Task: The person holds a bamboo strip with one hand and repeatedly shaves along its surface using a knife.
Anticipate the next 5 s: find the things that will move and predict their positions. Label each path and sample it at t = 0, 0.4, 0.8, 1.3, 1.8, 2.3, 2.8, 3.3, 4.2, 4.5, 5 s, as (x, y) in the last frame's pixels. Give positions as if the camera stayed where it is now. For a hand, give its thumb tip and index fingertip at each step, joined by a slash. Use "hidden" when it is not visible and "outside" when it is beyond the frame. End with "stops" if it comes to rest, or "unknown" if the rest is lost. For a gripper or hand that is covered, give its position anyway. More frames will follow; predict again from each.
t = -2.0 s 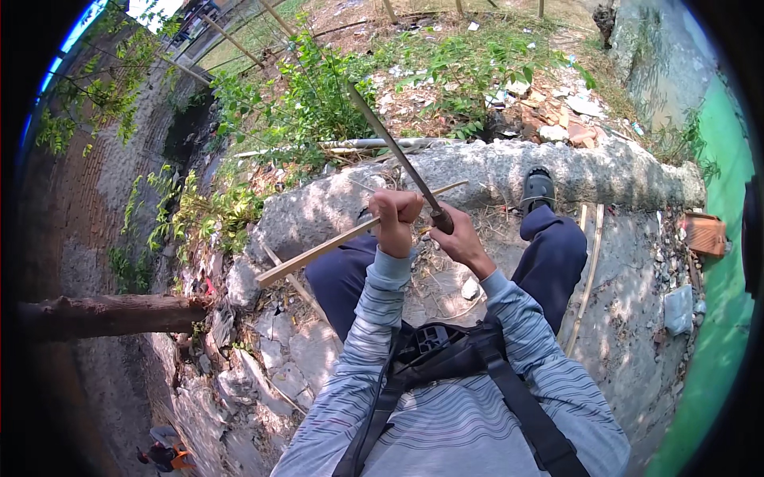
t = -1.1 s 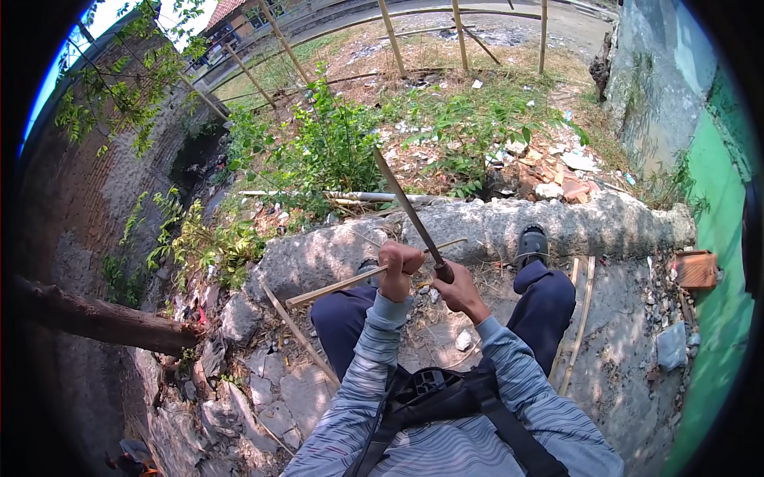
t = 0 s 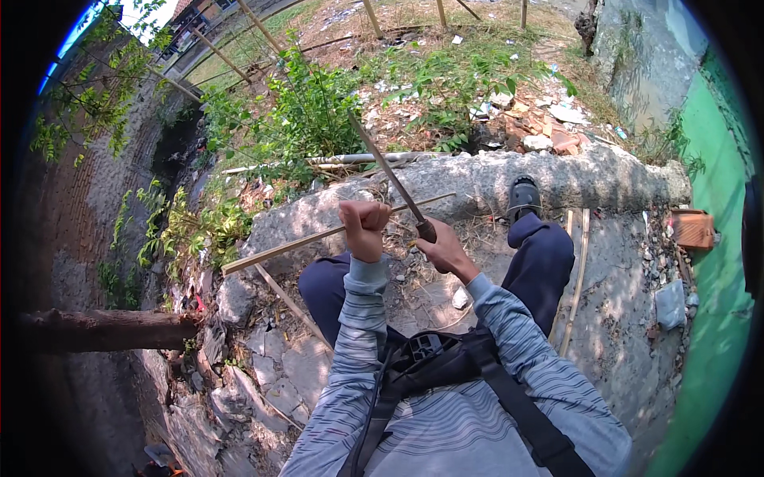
thin bamboo strip: (334, 231) (339, 234) (345, 234) (343, 235) (341, 236) (340, 233) (330, 233) (347, 235) (356, 225) (354, 226) (343, 221)
long knife with dark handle: (393, 178) (402, 187) (406, 182) (404, 185) (403, 182) (407, 184) (409, 195) (419, 186) (429, 192) (426, 195) (422, 197)
left hand: (335, 204)/(359, 227) (334, 204)/(362, 229) (349, 203)/(368, 231) (348, 203)/(362, 234) (343, 202)/(359, 232) (342, 200)/(358, 230) (337, 200)/(351, 233) (367, 199)/(372, 230) (382, 188)/(383, 221) (385, 190)/(387, 224) (363, 186)/(370, 220)
right hand: (417, 241)/(421, 235) (415, 242)/(419, 234) (419, 241)/(420, 239) (420, 240)/(423, 240) (419, 236)/(424, 237) (423, 236)/(427, 232) (427, 239)/(431, 236) (434, 236)/(440, 236) (442, 245)/(449, 244) stops

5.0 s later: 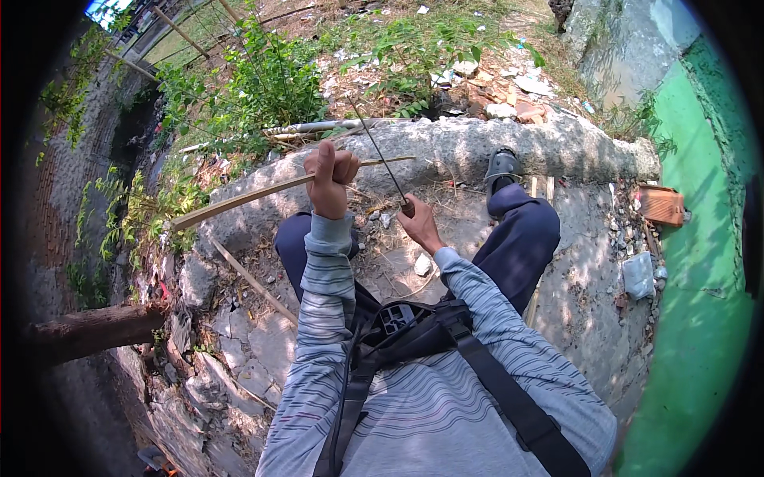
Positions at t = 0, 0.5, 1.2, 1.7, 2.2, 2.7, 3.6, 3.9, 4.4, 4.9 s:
long knife with dark handle: (382, 159) (387, 159) (407, 165) (403, 170) (407, 171) (412, 172) (426, 194) (413, 179) (427, 197) (424, 193)
left hand: (317, 142)/(325, 180) (317, 142)/(324, 180) (314, 133)/(320, 172) (303, 138)/(313, 176) (296, 135)/(310, 174) (295, 137)/(310, 175) (299, 138)/(311, 178) (302, 145)/(312, 179) (305, 139)/(316, 177) (302, 149)/(315, 186)
right hand: (400, 211)/(405, 207) (402, 211)/(407, 208) (414, 214)/(420, 212) (414, 220)/(418, 217) (420, 222)/(426, 222) (424, 219)/(429, 218) (426, 217)/(431, 219) (424, 216)/(427, 215) (425, 219)/(430, 224) (417, 216)/(424, 218)

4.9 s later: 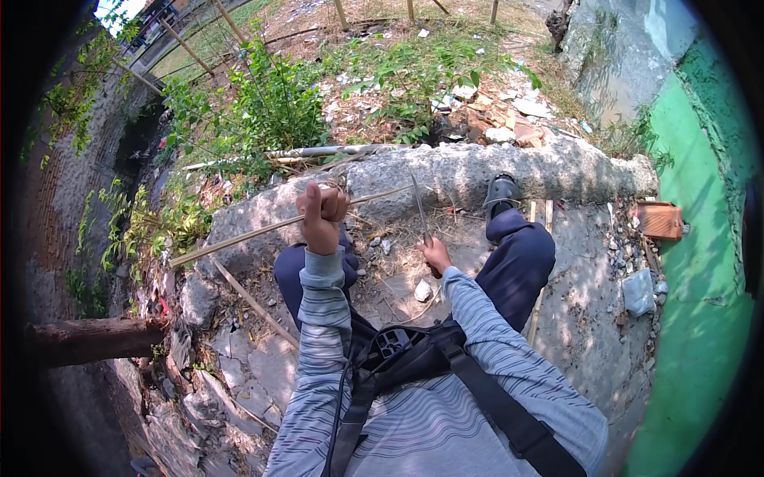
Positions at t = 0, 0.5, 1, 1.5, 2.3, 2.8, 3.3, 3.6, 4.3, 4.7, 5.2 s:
long knife with dark handle: (423, 221) (423, 219) (417, 211) (364, 176) (346, 176) (351, 185) (343, 178) (331, 181) (354, 171) (361, 179) (360, 175)
left hand: (304, 183)/(316, 218) (301, 184)/(315, 219) (319, 188)/(320, 212) (290, 189)/(322, 216) (296, 195)/(330, 220) (304, 190)/(324, 223) (302, 196)/(318, 222) (304, 193)/(319, 222) (318, 196)/(331, 221) (319, 198)/(333, 222) (324, 194)/(335, 220)
right hand: (416, 244)/(423, 246) (420, 238)/(423, 243) (414, 239)/(419, 242) (381, 232)/(390, 232) (370, 231)/(381, 232) (372, 233)/(383, 234) (374, 235)/(383, 237) (374, 236)/(382, 232) (380, 228)/(389, 230) (381, 228)/(390, 229) (382, 226)/(388, 224)

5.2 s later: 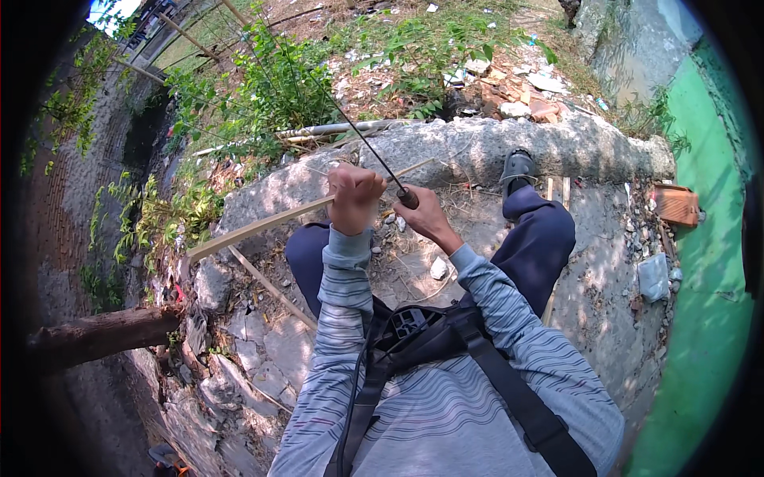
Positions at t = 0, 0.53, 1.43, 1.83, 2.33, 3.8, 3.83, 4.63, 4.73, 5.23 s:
thin bamboo strip: (313, 205) (309, 208) (314, 205) (322, 204) (313, 193) (292, 180) (293, 180) (310, 203) (310, 200) (315, 198)
long knife with dark handle: (372, 151) (372, 154) (397, 160) (405, 169) (413, 174) (377, 149) (378, 152) (360, 160) (364, 155) (383, 159)
left hand: (333, 173)/(347, 200) (325, 175)/(338, 202) (341, 170)/(344, 198) (349, 169)/(347, 196) (341, 160)/(339, 189) (310, 141)/(322, 146) (310, 141)/(321, 145) (320, 171)/(343, 193) (322, 170)/(341, 194) (337, 168)/(344, 195)
right hand: (396, 203)/(403, 202) (397, 203)/(406, 204) (418, 204)/(425, 207) (423, 208)/(429, 211) (431, 214)/(437, 214) (403, 205)/(413, 207) (402, 206)/(413, 207) (394, 215)/(405, 214) (397, 212)/(407, 214) (404, 204)/(411, 206)

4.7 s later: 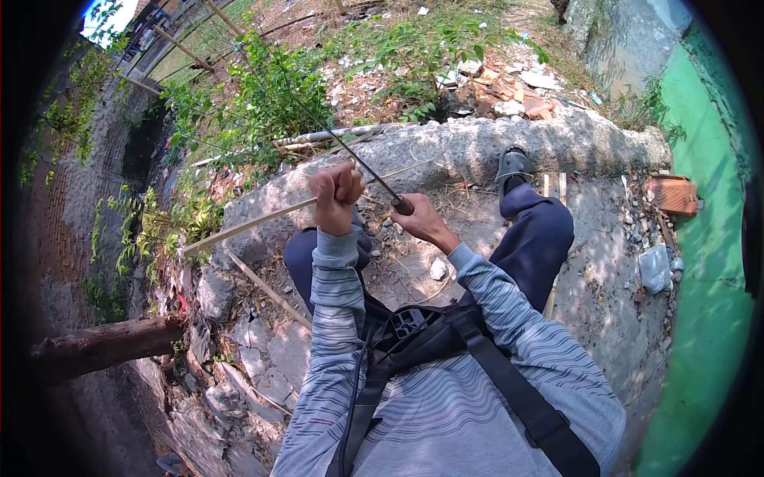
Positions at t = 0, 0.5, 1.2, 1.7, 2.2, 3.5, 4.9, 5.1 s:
long knife with dark handle: (357, 159) (376, 162) (368, 157) (365, 146) (367, 145) (338, 157) (366, 163) (366, 159)
right hand: (391, 213)/(402, 215) (398, 205)/(405, 207) (388, 210)/(398, 214) (386, 206)/(397, 212) (385, 203)/(392, 208) (374, 215)/(389, 215) (378, 225)/(393, 225) (384, 222)/(400, 224)

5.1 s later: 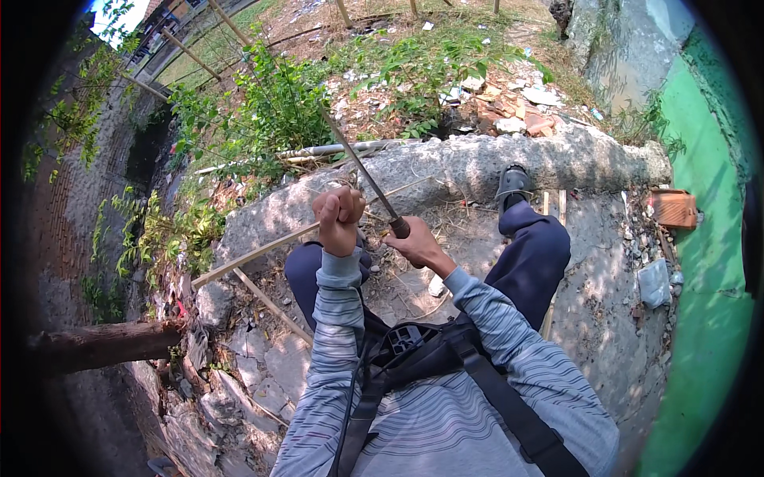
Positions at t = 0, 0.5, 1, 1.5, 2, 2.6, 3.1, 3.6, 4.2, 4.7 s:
thin bamboo strip: (309, 228) (306, 236) (313, 238) (308, 231) (304, 232) (302, 226) (297, 228) (293, 224) (290, 226) (284, 224)
long knife with dark handle: (366, 175) (367, 177) (373, 172) (353, 168) (362, 164) (368, 178) (369, 165) (374, 178) (384, 169) (379, 175)
left hand: (324, 197)/(340, 219) (317, 204)/(334, 224) (320, 210)/(344, 226) (304, 203)/(336, 223) (298, 205)/(331, 222) (300, 197)/(330, 218) (290, 204)/(323, 222) (283, 201)/(317, 220) stops
right hand: (383, 238)/(398, 240) (382, 236)/(392, 237) (391, 233)/(401, 236) (378, 233)/(389, 234) (381, 230)/(392, 233) (388, 227)/(398, 227) (385, 227)/(397, 229) (388, 224)/(399, 226) (392, 217)/(399, 219) (395, 219)/(403, 220)

